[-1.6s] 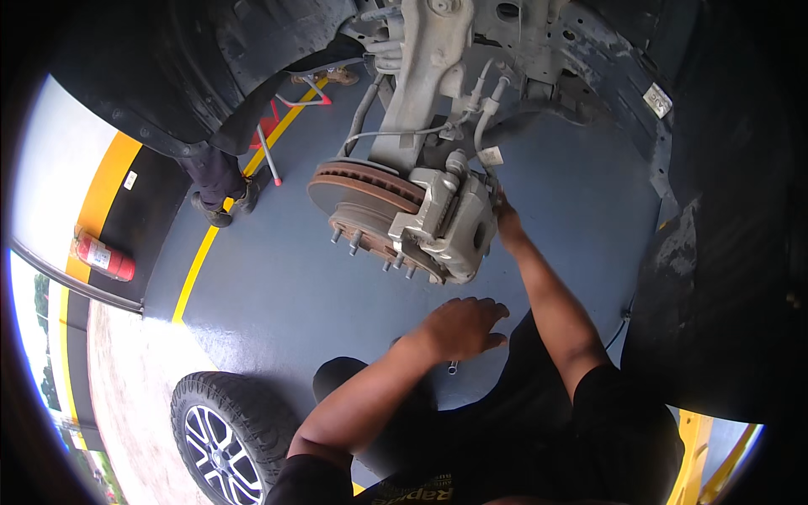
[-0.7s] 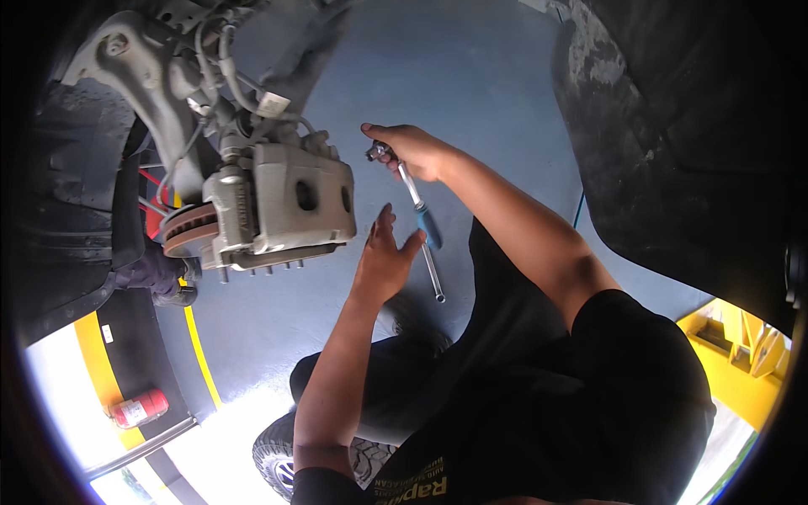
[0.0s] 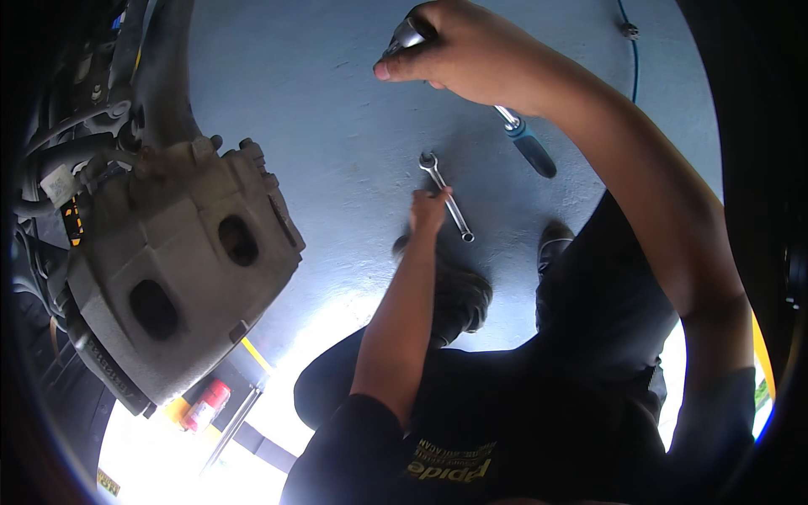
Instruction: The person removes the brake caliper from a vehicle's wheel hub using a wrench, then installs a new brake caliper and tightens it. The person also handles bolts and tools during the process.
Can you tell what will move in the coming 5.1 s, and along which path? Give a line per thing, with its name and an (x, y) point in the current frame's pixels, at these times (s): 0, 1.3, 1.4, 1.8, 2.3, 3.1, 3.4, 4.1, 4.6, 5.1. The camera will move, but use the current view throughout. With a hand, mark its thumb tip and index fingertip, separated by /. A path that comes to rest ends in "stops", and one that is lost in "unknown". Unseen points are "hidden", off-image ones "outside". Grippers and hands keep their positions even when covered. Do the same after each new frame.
ratchet wrench with blue handle: (508, 116) (488, 77) (482, 81) (436, 99) (411, 22) (254, 134) (313, 5) (382, 39) (380, 37) (382, 12)
silver combination wrench: (447, 198) (348, 149) (346, 138) (334, 127) (313, 136) (312, 141) (301, 150) (330, 139) (333, 143) (327, 147)
left hand: (450, 189)/(425, 193) (319, 169)/(324, 149) (316, 161)/(321, 141) (304, 151)/(315, 128) (297, 155)/(320, 134) (304, 158)/(327, 138) (297, 160)/(322, 143) (308, 156)/(333, 132) (310, 157)/(333, 139) (312, 158)/(336, 141)
right hand: (382, 75)/(407, 64) (376, 33)/(410, 26) (368, 43)/(403, 33) (279, 80)/(325, 67) (214, 146)/(256, 114) (212, 118)/(236, 123) (228, 130)/(258, 113) (217, 113)/(281, 100) (215, 105)/(277, 101) (224, 110)/(299, 91)

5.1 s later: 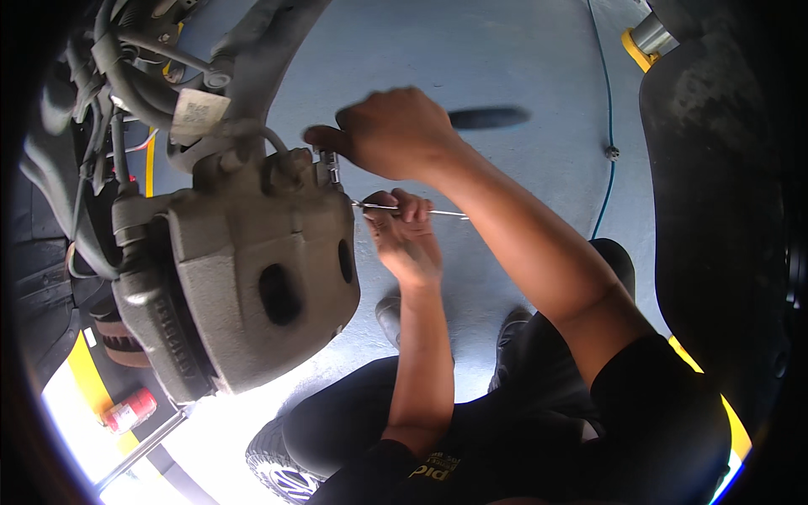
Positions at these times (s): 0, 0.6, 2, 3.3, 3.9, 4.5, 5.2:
ratchet wrench with blue handle: (461, 119) (349, 134) (367, 136) (379, 157) (386, 149) (369, 138) (460, 120)
silver combination wrench: (408, 210) (420, 215) hidden (432, 204) (422, 209) (416, 209) (411, 209)
left hand: (368, 211)/(392, 205) (370, 205)/(393, 204) (349, 228)/(358, 219) (385, 201)/(409, 197) (378, 205)/(400, 201) (368, 209)/(381, 206) (378, 204)/(397, 199)
right hand: (313, 139)/(369, 152) (339, 101)/(356, 131) (311, 104)/(354, 126) (343, 120)/(352, 129) (334, 119)/(350, 118) (323, 118)/(356, 104) (343, 149)/(352, 134)

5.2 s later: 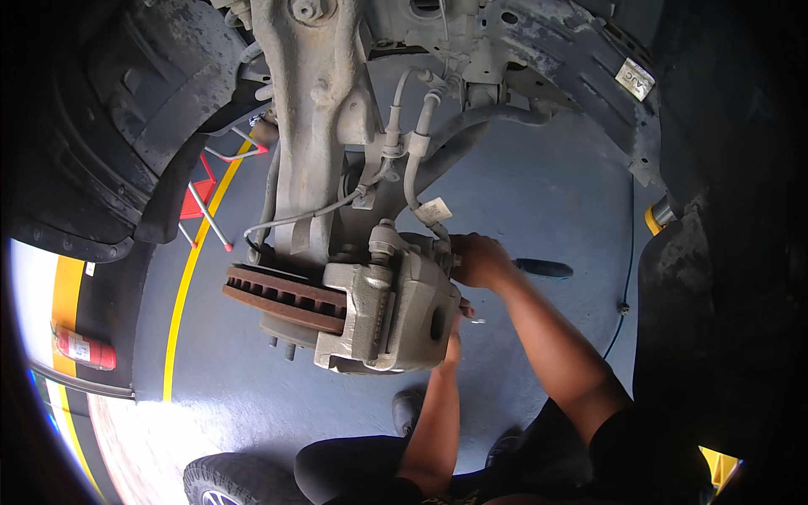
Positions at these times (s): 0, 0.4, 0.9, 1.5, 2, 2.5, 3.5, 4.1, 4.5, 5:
ratchet wrench with blue handle: (524, 265) (511, 270) (494, 276) (473, 283) (468, 279) (486, 282) (503, 372) stops
left hand: (452, 307)/(464, 309) (446, 305)/(458, 308) (461, 303)/(490, 308) (455, 304)/(484, 312) (447, 306)/(479, 309) (448, 309)/(481, 310) (450, 308)/(484, 313) (449, 308)/(482, 311) (451, 308)/(483, 311) (443, 310)/(479, 317)
right hand: (443, 261)/(448, 253) (447, 265)/(456, 260) (447, 252)/(440, 257) (431, 251)/(427, 254) (427, 246)/(421, 252) (447, 229)/(441, 243) (437, 275)/(441, 281) (443, 276)/(431, 271) (442, 277)/(432, 270) (439, 276)/(442, 277)

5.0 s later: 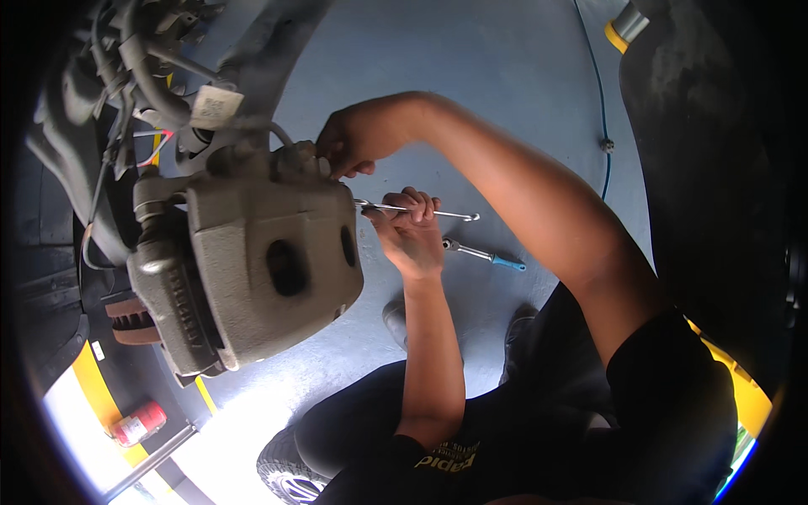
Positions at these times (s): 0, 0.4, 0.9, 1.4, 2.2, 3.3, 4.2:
silver combination wrench: (418, 211) (416, 216) (419, 248) (421, 276) (393, 413) hidden hidden
grey metal brake caliper: (275, 259) (275, 259) (275, 259) (272, 252) (323, 191) hidden hidden
small caliper bolt: (333, 177) (346, 148) (381, 221) (406, 206) hidden hidden hidden
left hand: (362, 216)/(410, 207) (362, 216)/(404, 207) (381, 222)/(397, 199) (358, 259)/(390, 250) (426, 423)/(397, 411) unknown
right hand: (335, 178)/(343, 177) (352, 149)/(345, 154) (342, 207)/(343, 215) (363, 200)/(361, 210) (419, 124)/(401, 111) unknown

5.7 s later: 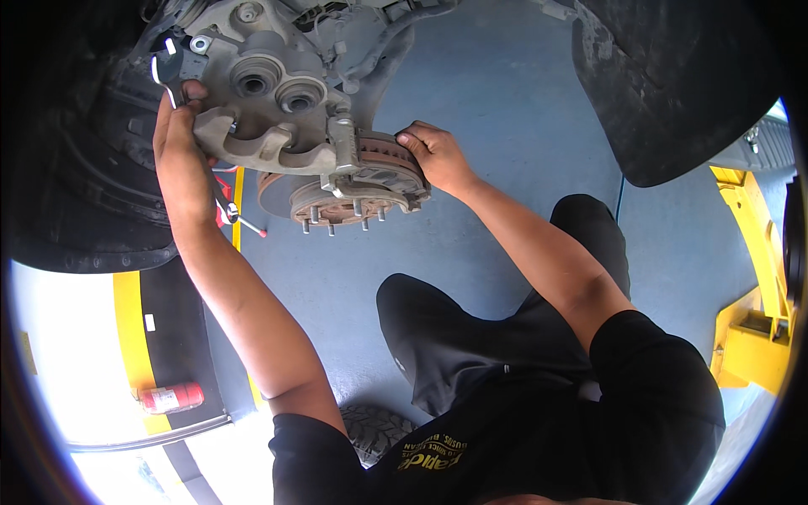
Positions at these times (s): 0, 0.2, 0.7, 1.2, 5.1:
silver combination wrench: (187, 124) (187, 121) (182, 113) (234, 198) hidden
grey metal brake caliper: (271, 101) (271, 102) (269, 110) (282, 128) hidden
left hand: (183, 106)/(204, 85) (183, 107)/(203, 85) (188, 100)/(203, 83) (180, 92)/(202, 66) unknown
right hand: (399, 136)/(400, 143) (401, 135)/(400, 140) (406, 197)/(425, 174) (400, 200)/(426, 175) (359, 166)/(377, 156)

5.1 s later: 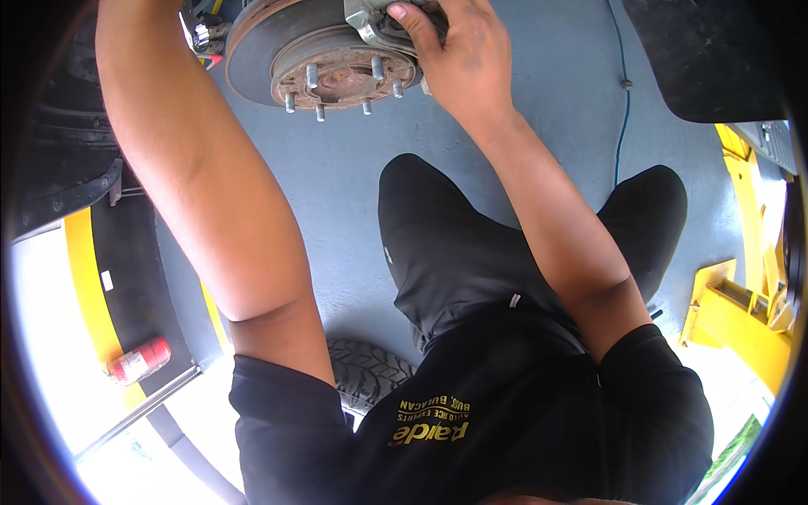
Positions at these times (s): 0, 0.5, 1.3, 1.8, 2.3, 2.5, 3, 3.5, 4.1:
dark brake pad: (423, 18) (426, 25) outside (777, 235) (782, 205) (772, 187) (761, 197) (761, 197) hidden
right hand: (405, 4)/outside (409, 28)/(428, 5) (547, 13)/outside (770, 244)/(779, 245) (779, 211)/(782, 211) (769, 195)/(771, 193) (753, 219)/(763, 215) (771, 177)/(770, 169) (759, 125)/(758, 114)

